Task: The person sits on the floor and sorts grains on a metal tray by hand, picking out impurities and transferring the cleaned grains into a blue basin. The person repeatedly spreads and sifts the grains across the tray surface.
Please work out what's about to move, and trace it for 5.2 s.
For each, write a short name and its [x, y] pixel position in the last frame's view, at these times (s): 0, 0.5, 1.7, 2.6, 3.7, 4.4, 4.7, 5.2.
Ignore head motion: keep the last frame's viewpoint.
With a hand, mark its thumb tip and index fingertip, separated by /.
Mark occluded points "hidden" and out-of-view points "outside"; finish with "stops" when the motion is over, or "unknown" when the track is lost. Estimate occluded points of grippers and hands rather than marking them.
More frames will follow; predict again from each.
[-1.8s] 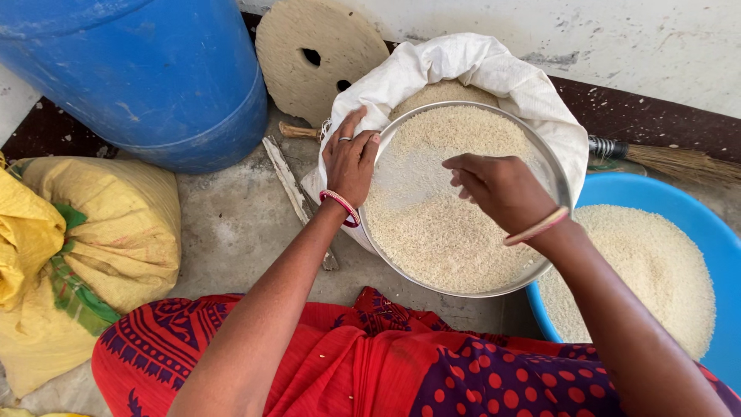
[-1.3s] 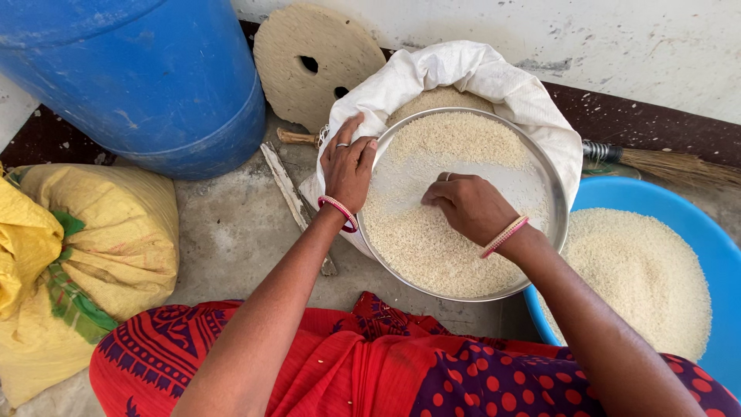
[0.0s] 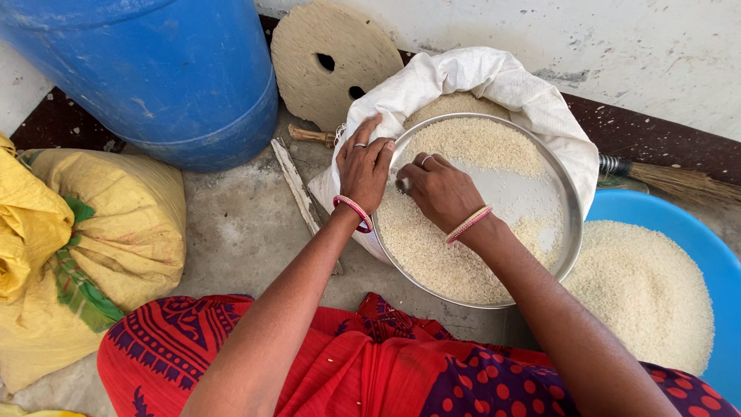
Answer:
round metal tray of rice: [476, 211] [477, 211] [470, 210] [470, 209] [475, 200] [473, 198] [482, 200] [491, 209]
left hand: [390, 145]/[394, 146] [391, 145]/[394, 147] [387, 145]/[389, 146] [388, 145]/[391, 146] [392, 140]/[395, 139] [392, 139]/[392, 137] [401, 150]/[399, 140] [410, 167]/[419, 139]
right hand: [408, 189]/[406, 177] [407, 183]/[403, 171] [412, 175]/[416, 176] [402, 185]/[414, 182] [492, 178]/[479, 187] [521, 191]/[514, 187] [554, 194]/[553, 187] [564, 214]/[561, 207]

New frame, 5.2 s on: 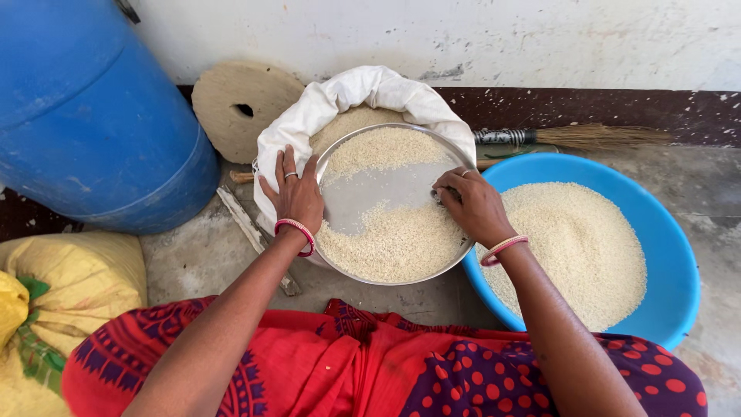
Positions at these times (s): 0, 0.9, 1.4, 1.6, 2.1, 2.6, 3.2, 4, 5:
left hand: [311, 183]/[313, 157] [311, 181]/[314, 159] [308, 179]/[320, 165] [310, 178]/[321, 167] stops
right hand: [441, 192]/[440, 187] [384, 169]/[378, 156] [434, 140]/[432, 137] [445, 157]/[442, 153] [437, 172]/[431, 166] [380, 203]/[370, 195] [371, 154]/[364, 142] [406, 184]/[398, 178] [386, 192]/[385, 190]

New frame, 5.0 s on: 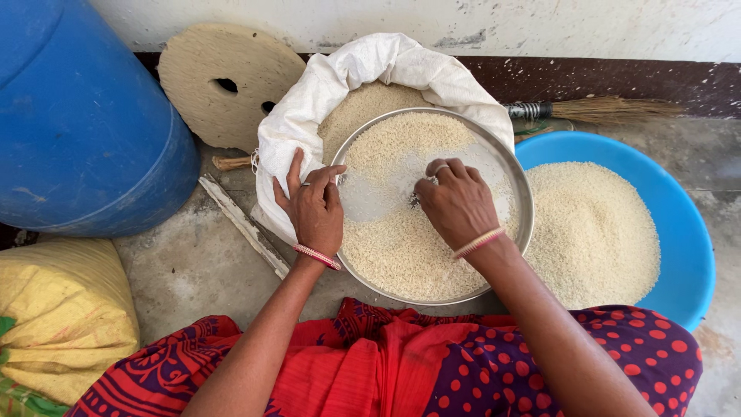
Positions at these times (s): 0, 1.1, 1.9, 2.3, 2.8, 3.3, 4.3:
right hand: [423, 191]/[421, 188] [470, 172]/[460, 159] [379, 166]/[370, 139] [446, 142]/[438, 133] [487, 154]/[475, 147] [446, 163]/[439, 152] [438, 156]/[430, 149]

